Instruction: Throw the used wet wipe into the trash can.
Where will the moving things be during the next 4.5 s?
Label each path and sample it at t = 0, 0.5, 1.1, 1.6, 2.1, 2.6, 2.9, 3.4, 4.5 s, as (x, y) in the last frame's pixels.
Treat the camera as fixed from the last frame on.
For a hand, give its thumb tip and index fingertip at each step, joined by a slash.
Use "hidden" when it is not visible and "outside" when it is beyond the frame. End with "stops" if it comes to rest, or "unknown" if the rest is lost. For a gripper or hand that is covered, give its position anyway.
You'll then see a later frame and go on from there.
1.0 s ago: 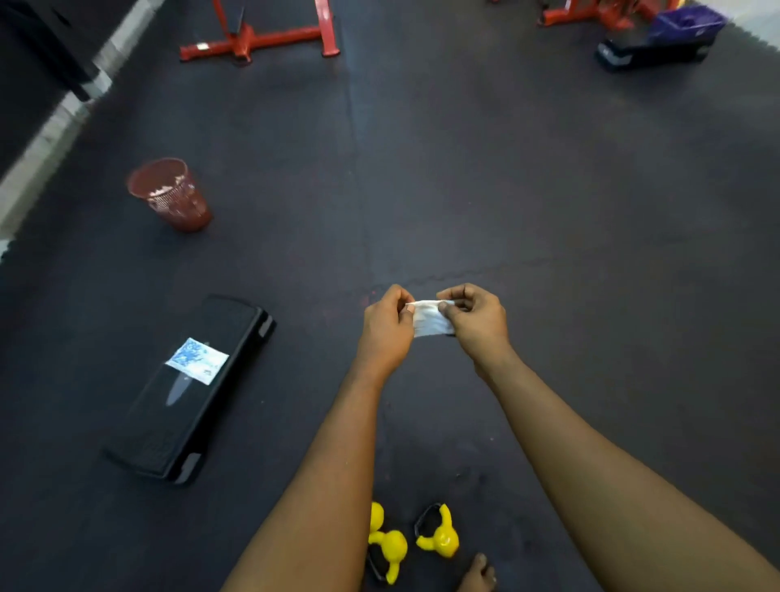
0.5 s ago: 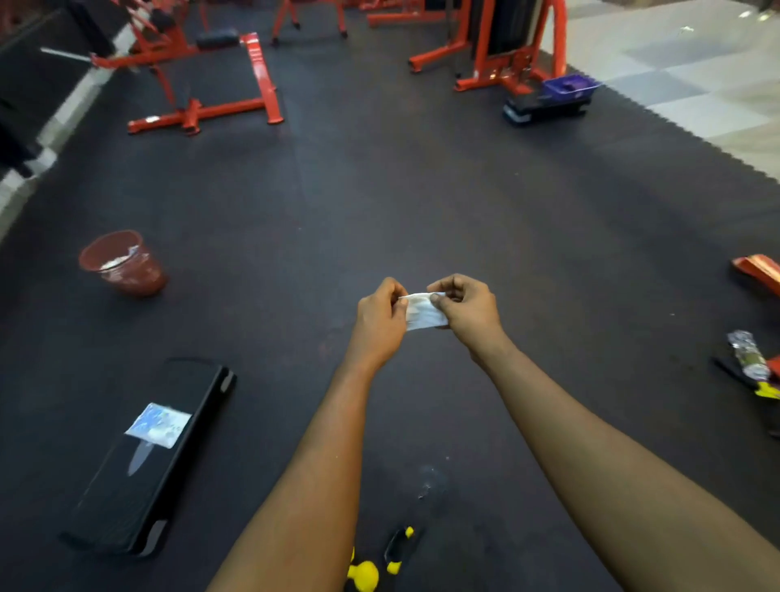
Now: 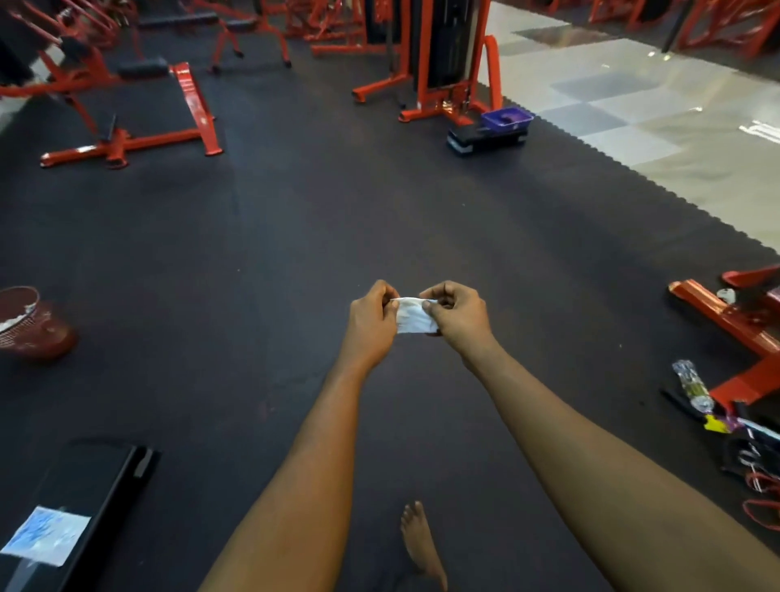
white wet wipe: (414, 316) (319, 207) (158, 175) (20, 150) outside outside outside outside outside
left hand: (390, 297)/(394, 301) (296, 201)/(299, 204) (133, 180)/(138, 178) outside outside outside outside outside outside
right hand: (426, 301)/(421, 297) (328, 201)/(324, 199) (163, 166)/(158, 165) (23, 142)/(17, 140) outside outside outside outside outside

